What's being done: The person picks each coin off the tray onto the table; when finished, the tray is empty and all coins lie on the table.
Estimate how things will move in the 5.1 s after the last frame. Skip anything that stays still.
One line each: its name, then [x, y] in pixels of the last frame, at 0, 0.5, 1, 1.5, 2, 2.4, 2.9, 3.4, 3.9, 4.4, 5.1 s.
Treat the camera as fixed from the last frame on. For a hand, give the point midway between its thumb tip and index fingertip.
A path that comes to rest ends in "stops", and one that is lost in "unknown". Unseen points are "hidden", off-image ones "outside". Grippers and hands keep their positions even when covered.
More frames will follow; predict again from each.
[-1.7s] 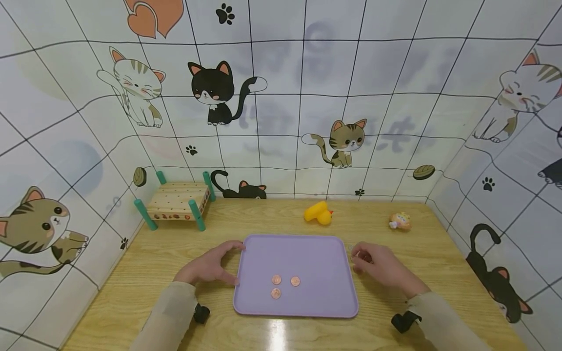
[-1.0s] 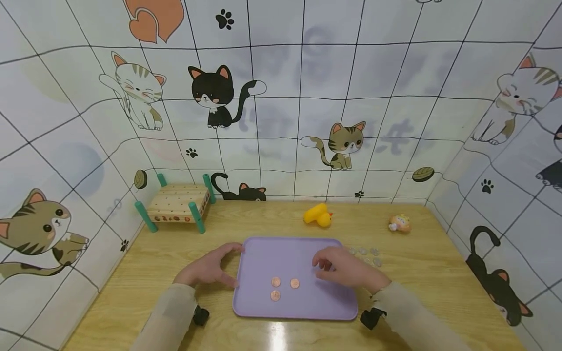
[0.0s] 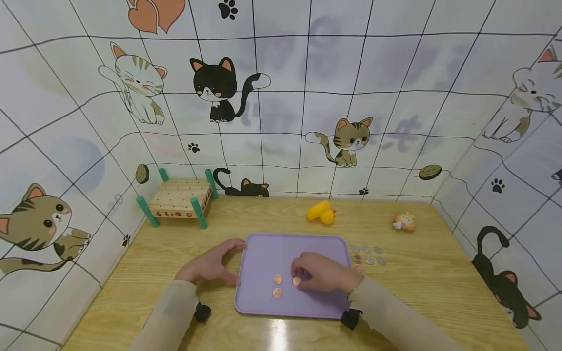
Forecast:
small copper coin: [296, 281] [296, 281] [296, 282] [295, 282] [295, 282] [300, 280] [311, 275] [323, 273] [339, 267] [357, 267] [375, 272]
right hand: [299, 283] [301, 283] [301, 283] [298, 284] [299, 285] [302, 282] [312, 277] [325, 275] [342, 269] [359, 266] [376, 272]

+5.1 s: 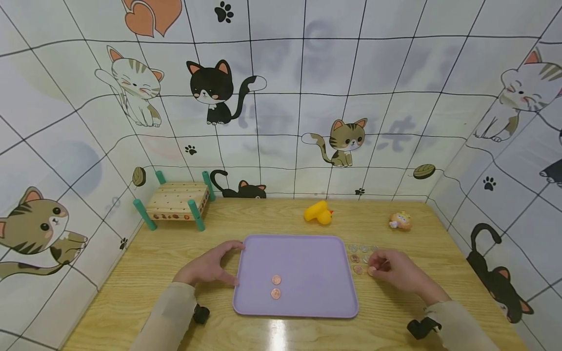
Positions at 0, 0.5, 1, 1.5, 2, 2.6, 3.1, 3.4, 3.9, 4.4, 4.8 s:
right hand: [372, 271] [372, 271] [373, 272] [373, 274] [372, 273] [372, 272] [372, 272] [371, 267] [339, 261] [301, 270] [280, 278]

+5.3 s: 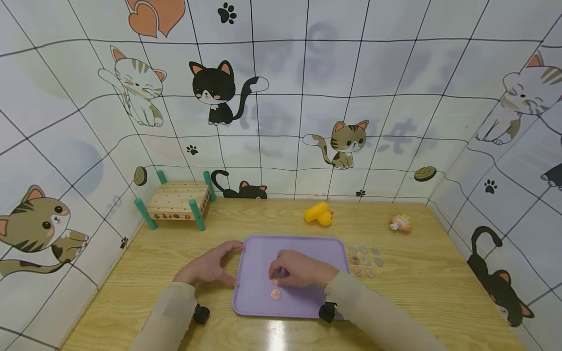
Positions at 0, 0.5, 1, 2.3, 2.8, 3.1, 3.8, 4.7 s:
small copper coin: [276, 281] [277, 280] [279, 280] [281, 278] [288, 274] [292, 273] [314, 267] [359, 267]
right hand: [276, 282] [280, 281] [284, 282] [284, 279] [289, 280] [293, 277] [316, 270] [359, 267]

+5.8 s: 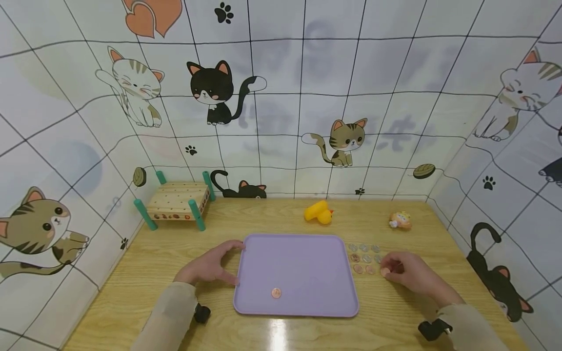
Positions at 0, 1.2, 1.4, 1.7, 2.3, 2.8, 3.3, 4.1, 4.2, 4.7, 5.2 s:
right hand: [385, 273] [385, 272] [384, 271] [384, 272] [375, 261] [338, 264] [306, 274] [278, 293] stops

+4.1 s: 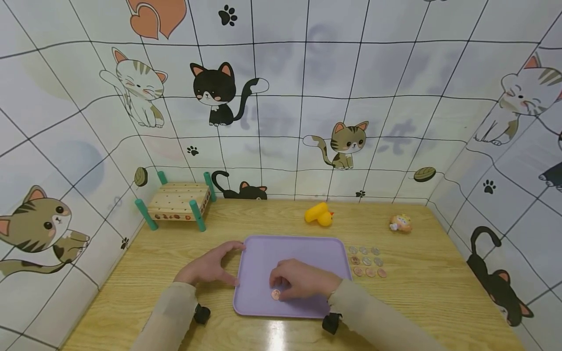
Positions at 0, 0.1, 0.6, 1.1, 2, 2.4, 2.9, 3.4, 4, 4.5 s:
small copper coin: [276, 293] [276, 293] [274, 293] [271, 294] [273, 293] [275, 294] [275, 293] [283, 284] [304, 273] [328, 269]
right hand: [278, 294] [278, 294] [276, 293] [276, 293] [276, 294] [279, 293] [280, 293] [284, 288] [306, 274] [330, 272]

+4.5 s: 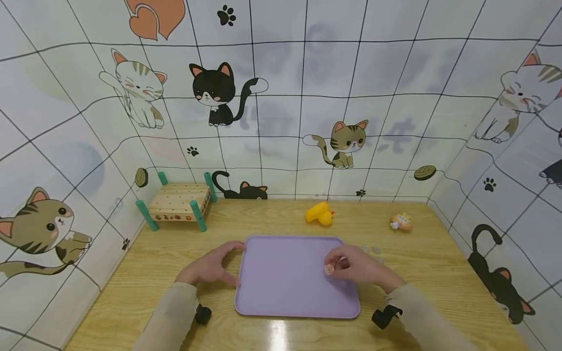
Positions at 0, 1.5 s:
small copper coin: [329, 268] [364, 286]
right hand: [331, 271] [368, 286]

